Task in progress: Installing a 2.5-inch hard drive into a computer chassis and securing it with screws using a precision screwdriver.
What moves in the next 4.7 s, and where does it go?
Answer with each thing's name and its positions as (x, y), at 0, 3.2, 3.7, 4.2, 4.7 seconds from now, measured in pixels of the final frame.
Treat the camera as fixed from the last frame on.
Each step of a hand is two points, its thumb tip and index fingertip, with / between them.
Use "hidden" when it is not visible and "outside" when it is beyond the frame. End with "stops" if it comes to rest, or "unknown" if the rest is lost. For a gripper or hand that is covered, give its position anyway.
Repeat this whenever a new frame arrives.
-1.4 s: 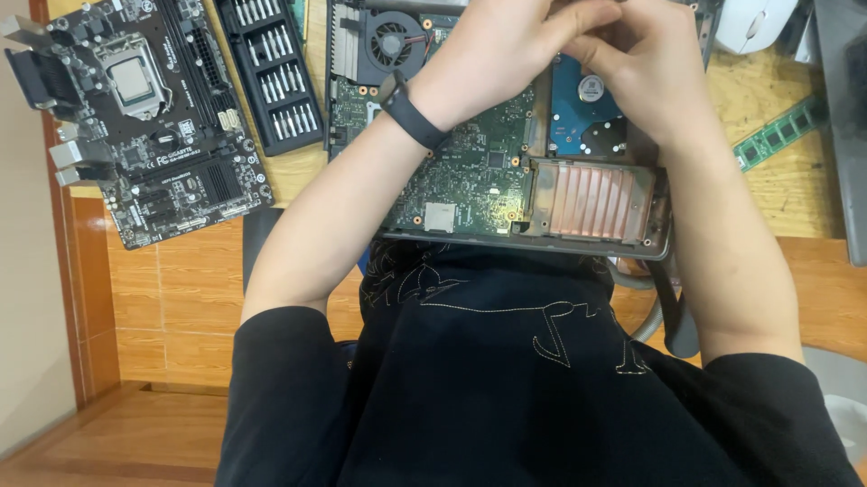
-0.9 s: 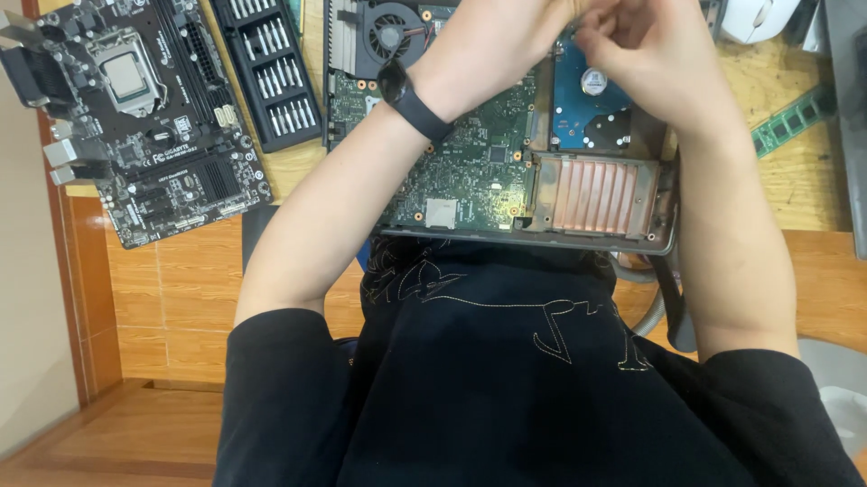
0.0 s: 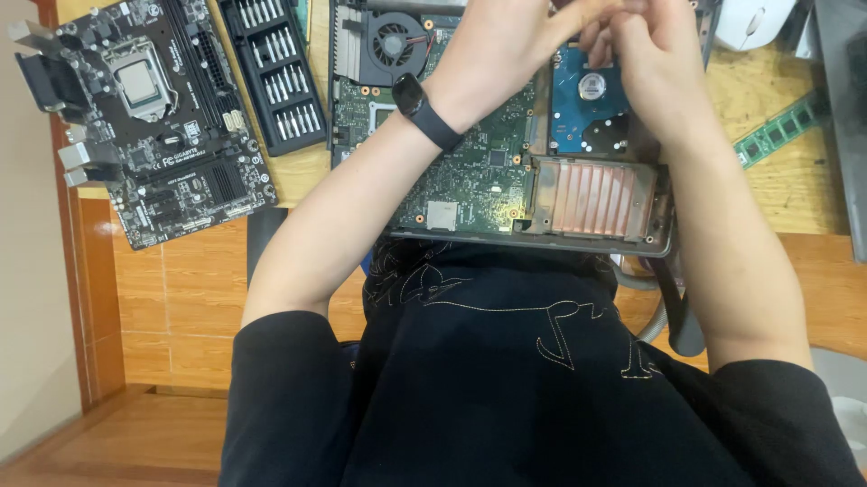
silver precision screwdriver: hidden hidden (574, 1) (560, 138) (263, 72)
right hand: (622, 17)/(601, 23) (564, 33)/(562, 28) (602, 25)/(601, 40) (576, 138)/(575, 116) (592, 142)/(580, 136)

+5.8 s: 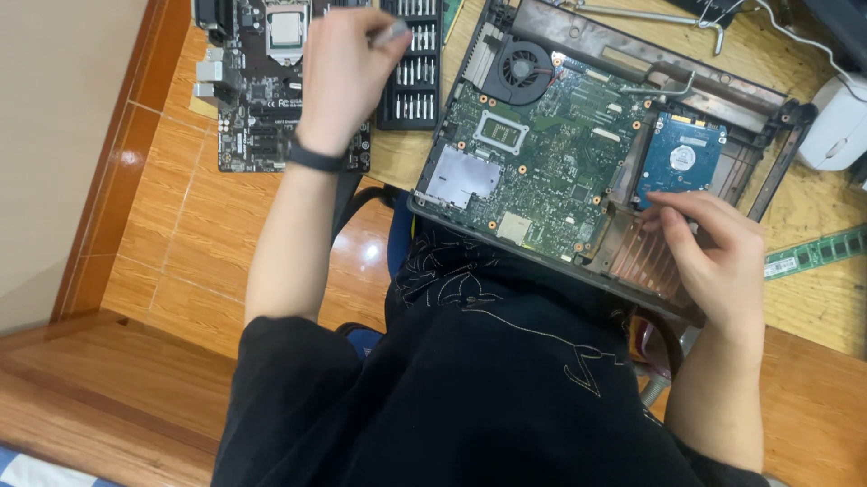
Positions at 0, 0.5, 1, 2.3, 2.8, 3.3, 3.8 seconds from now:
silver precision screwdriver: (389, 32) (396, 15) (391, 17) (594, 123) (761, 211) (759, 192) (788, 193)
left hand: (405, 31)/(392, 26) (414, 29)/(390, 5) (411, 27)/(395, 6) (573, 136)/(601, 109) (633, 192)/(638, 175) (528, 92)/(508, 83) unknown
right hand: (667, 210)/(656, 193) (663, 208)/(652, 192) (663, 207)/(651, 190) (713, 216)/(710, 192) (818, 222)/(807, 225) (801, 217)/(799, 219) (839, 233)/(830, 225)

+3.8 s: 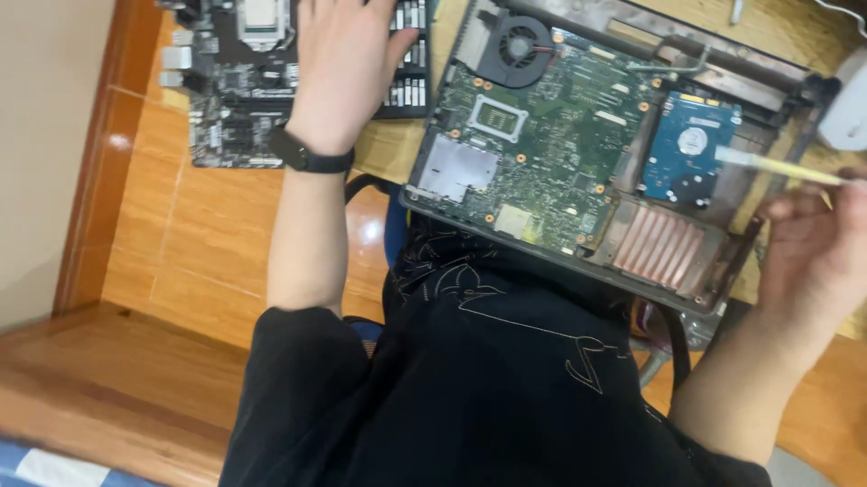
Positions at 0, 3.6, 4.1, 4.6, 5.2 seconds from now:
silver precision screwdriver: (793, 170) (715, 203) (714, 201) (779, 205) (768, 180)
right hand: (843, 211)/(834, 204) (737, 208)/(726, 215) (734, 206)/(724, 212) (794, 224)/(794, 219) (784, 193)/(783, 182)

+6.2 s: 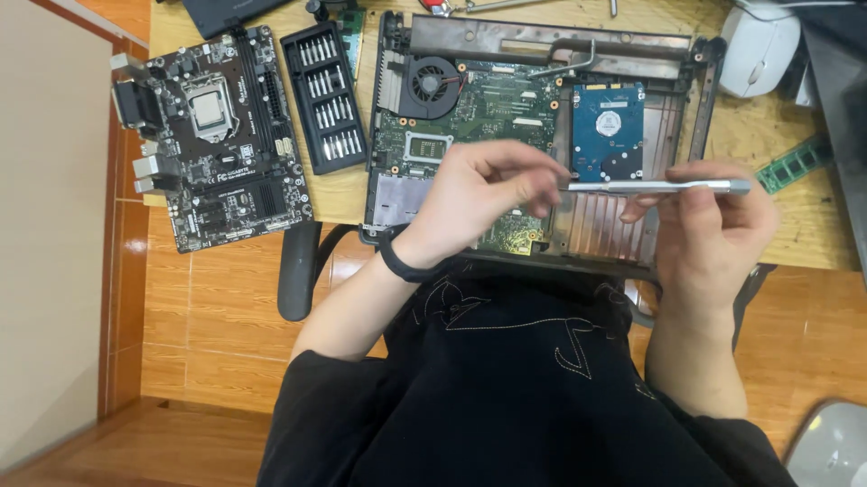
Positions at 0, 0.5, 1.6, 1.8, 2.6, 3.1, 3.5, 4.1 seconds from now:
silver precision screwdriver: (658, 187) (658, 182) (690, 156) (680, 162) (672, 169) stops
small silver screwdriver bit: (558, 188) (533, 146) hidden hidden hidden hidden hidden hidden
left hand: (545, 180)/(560, 171) (517, 131)/(539, 139) (321, 91)/(315, 74) (333, 95)/(326, 85) (315, 107)/(328, 82) (347, 164)/(312, 95) (345, 168)/(327, 106) (349, 167)/(336, 116)
right hand: (699, 188)/(677, 182) (695, 184)/(675, 182) (740, 185)/(722, 172) (726, 186)/(708, 174) (709, 188)/(694, 181) stops

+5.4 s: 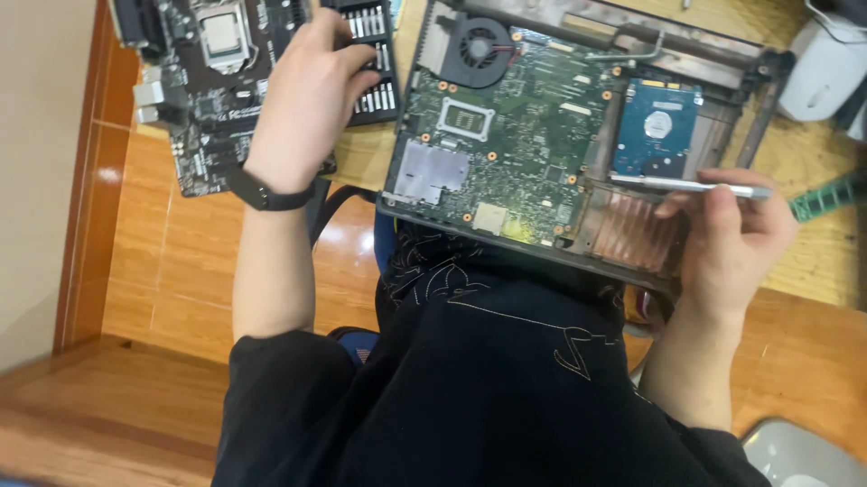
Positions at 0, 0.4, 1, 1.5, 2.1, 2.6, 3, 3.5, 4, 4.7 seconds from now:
silver precision screwdriver: (691, 185) (683, 187) (698, 207) (687, 214) (693, 211) (698, 231) (765, 197) (735, 162) (733, 168) (727, 179)
small silver screwdriver bit: hidden hidden (615, 188) (612, 198) (604, 202) (616, 217) (640, 181) (663, 147) stops
left hand: (374, 80)/(368, 56) (392, 53)/(386, 48) (591, 201)/(615, 174) (597, 211)/(615, 190) (599, 215)/(611, 196) (607, 229)/(631, 201) (623, 256)/(648, 186) (606, 268)/(631, 180) (618, 164)/(650, 107) (631, 162)/(672, 116)
right hand: (720, 189)/(708, 186) (710, 188)/(698, 183) (731, 213)/(714, 201) (723, 225)/(708, 210) (709, 218)/(698, 200) (681, 237)/(681, 221) (724, 191)/(719, 183) (692, 153)/(696, 154) (697, 149)/(705, 150) (693, 159)/(702, 167)

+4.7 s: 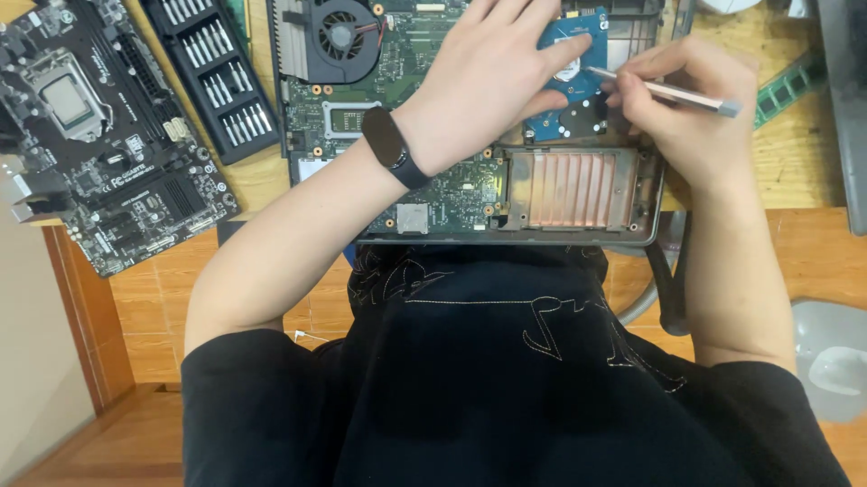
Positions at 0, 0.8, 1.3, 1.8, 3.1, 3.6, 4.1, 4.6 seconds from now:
silver precision screwdriver: (671, 92) (667, 98) (665, 97) (671, 87) (635, 141) (633, 150) (628, 149) (625, 150)
small silver screwdriver bit: (593, 70) (593, 70) (593, 68) (599, 54) (565, 114) (560, 128) (555, 122) (556, 121)
left hand: (556, 102)/(583, 34) (556, 105)/(575, 32) (555, 109)/(580, 20) (551, 100)/(582, 8) (553, 75)/(568, 29) stops
right hand: (626, 78)/(638, 85) (623, 81)/(636, 85) (623, 80)/(635, 83) (625, 67)/(641, 67) (591, 129)/(608, 123) (586, 137)/(601, 133) (581, 138)/(595, 131) (578, 143)/(597, 137)

